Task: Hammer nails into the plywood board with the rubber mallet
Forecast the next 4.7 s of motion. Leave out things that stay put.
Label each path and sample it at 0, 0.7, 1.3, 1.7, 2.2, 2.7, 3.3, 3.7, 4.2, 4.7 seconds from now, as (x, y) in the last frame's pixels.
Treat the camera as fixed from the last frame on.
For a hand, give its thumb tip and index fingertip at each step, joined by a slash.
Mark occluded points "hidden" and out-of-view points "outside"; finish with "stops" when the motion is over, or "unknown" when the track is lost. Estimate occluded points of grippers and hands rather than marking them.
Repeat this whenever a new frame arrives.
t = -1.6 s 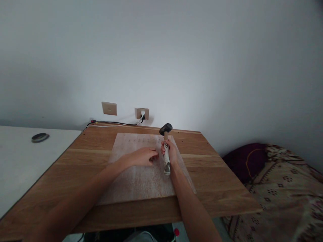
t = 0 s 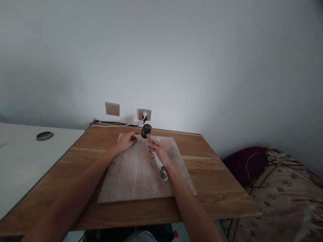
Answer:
rubber mallet with white handle: (154, 151) (147, 156) (162, 148) (161, 148) (160, 150) (151, 152) (142, 156) (153, 155) (202, 168) (202, 168)
small metal nail: hidden hidden hidden (149, 151) (131, 138) (132, 139) (131, 139) (173, 143) stops
left hand: (136, 141)/(138, 136) (134, 141)/(137, 133) (147, 160)/(151, 159) (144, 156)/(147, 155) (131, 141)/(132, 140) (131, 142)/(132, 138) (130, 142)/(131, 139) (132, 142)/(133, 136) (130, 140)/(131, 137) (127, 145)/(127, 137)
right hand: (149, 145)/(149, 147) (140, 149)/(140, 150) (160, 141)/(159, 139) (158, 141)/(158, 141) (156, 142)/(156, 142) (146, 145)/(146, 146) (135, 150)/(137, 151) (152, 146)/(153, 144) (161, 166)/(161, 163) (171, 182)/(167, 174)

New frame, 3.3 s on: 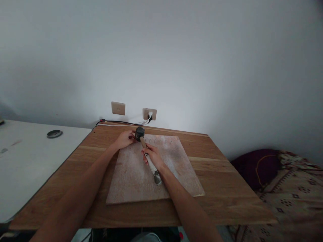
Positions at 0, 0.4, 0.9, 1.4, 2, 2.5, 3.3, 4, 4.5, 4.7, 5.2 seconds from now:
rubber mallet with white handle: (147, 155) (158, 154) (210, 170) (210, 170) (210, 170) (210, 170) (210, 170) (210, 170) (210, 170) (210, 170) (164, 172)
plywood board: (153, 166) (153, 166) (153, 166) (159, 167) (203, 167) (201, 168) (199, 169) (200, 166) (174, 167) (159, 168) (156, 168)
small metal nail: (136, 138) (179, 143) stops
left hand: (136, 141)/(136, 138) (138, 141)/(138, 135) (136, 139)/(136, 136) (133, 144)/(133, 136) (166, 144)/(163, 139) (163, 145)/(161, 141) (163, 146)/(162, 141) (176, 154)/(175, 147) (150, 143)/(151, 140) (139, 141)/(135, 140) (144, 154)/(145, 141)
right hand: (142, 149)/(143, 150) (158, 146)/(159, 143) (167, 166)/(167, 163) (178, 183)/(173, 175) (222, 180)/(218, 175) (221, 183)/(219, 176) (219, 185)/(218, 179) (220, 184)/(218, 176) (188, 191)/(187, 175) (173, 179)/(173, 167) (165, 163)/(165, 166)

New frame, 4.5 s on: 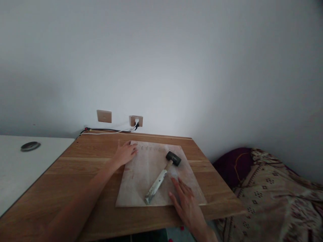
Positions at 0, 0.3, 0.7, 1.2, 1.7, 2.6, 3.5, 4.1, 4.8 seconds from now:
rubber mallet with white handle: (163, 175) (163, 175) (150, 177) (156, 170) stops
plywood board: (158, 172) (144, 174) (143, 175) (144, 170) stops
left hand: (137, 150)/(138, 147) (125, 148)/(122, 147) (131, 161)/(133, 148) (132, 157)/(134, 145) (134, 131)/(135, 131) (137, 140)/(134, 143) (137, 138)/(134, 140) (129, 147)/(134, 143) (136, 145)/(136, 146)
right hand: (172, 194)/(171, 179) (157, 184)/(158, 172) (150, 168)/(150, 172) (157, 160)/(158, 161) (162, 130)/(164, 129) (156, 140)/(157, 138) (158, 143)/(153, 140) (152, 145)/(150, 146) (147, 145)/(144, 145)

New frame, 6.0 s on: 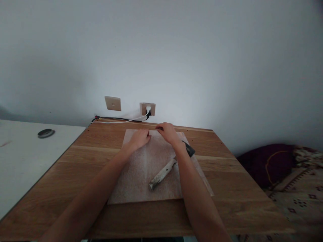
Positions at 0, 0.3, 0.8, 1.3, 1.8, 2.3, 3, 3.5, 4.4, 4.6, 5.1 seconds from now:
plywood board: (156, 163) (156, 163) (156, 163) (156, 163) (156, 163) (156, 163) (156, 163) (156, 163) (156, 162) (153, 163) (121, 164)
bunch of small nails: hidden (149, 134) (147, 131) (140, 126) (154, 141) (156, 146) (156, 148) (152, 149) stops
left hand: (149, 136)/(148, 136) (150, 133)/(150, 136) (149, 125)/(150, 123) (141, 121)/(142, 118) (160, 140)/(157, 143) (154, 148)/(159, 150) (154, 146)/(162, 147) (157, 129)/(160, 124) (123, 174)/(121, 162) (114, 171)/(117, 162) (70, 164)/(77, 167)
right hand: (158, 130)/(154, 129) (159, 128)/(154, 127) (156, 123)/(151, 122) (155, 118)/(151, 114) (162, 114)/(160, 111) (162, 115)/(159, 113) (161, 117)/(157, 114) (164, 113)/(162, 110) (188, 195)/(187, 172) (186, 196)/(185, 174) (161, 207)/(158, 181)

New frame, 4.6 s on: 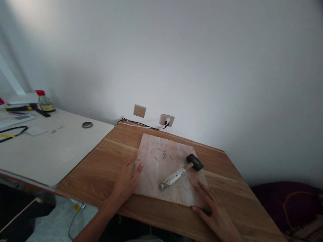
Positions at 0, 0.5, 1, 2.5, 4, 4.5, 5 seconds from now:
rubber mallet with white handle: (181, 173) (181, 173) (181, 173) (181, 173) (184, 184) (209, 203) (206, 173)
plywood board: (168, 167) (144, 160) (122, 152) (137, 160) (175, 174) stops
left hand: (140, 164)/(140, 159) (112, 150)/(111, 154) (87, 142)/(87, 143) (123, 167)/(126, 155) (156, 162)/(160, 165) (153, 168)/(160, 170) (157, 165)/(162, 168)
right hand: (195, 205)/(195, 185) (172, 207)/(171, 184) (150, 201)/(148, 179) (169, 203)/(165, 186) (190, 175)/(188, 181) (205, 180)/(206, 177) (198, 160)/(197, 155)

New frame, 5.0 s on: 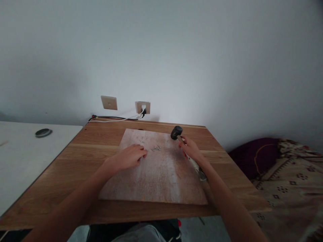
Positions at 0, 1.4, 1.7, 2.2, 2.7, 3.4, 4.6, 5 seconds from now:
rubber mallet with white handle: (188, 153) (185, 153) (186, 154) (186, 155) (189, 155) (190, 155) (192, 158) (191, 158)
small metal nail: hidden (159, 142) (165, 135) (170, 142) (172, 137) stops
left hand: (136, 159)/(142, 161) (154, 146)/(161, 143) (165, 138)/(166, 136) (170, 144)/(170, 144) (172, 139)/(172, 138) (174, 141)/(176, 141) (173, 141)/(176, 134) (172, 141)/(176, 135)
right hand: (179, 142)/(178, 138) (176, 141)/(176, 142) (178, 139)/(177, 142) (177, 139)/(178, 143) (180, 139)/(181, 143) stops

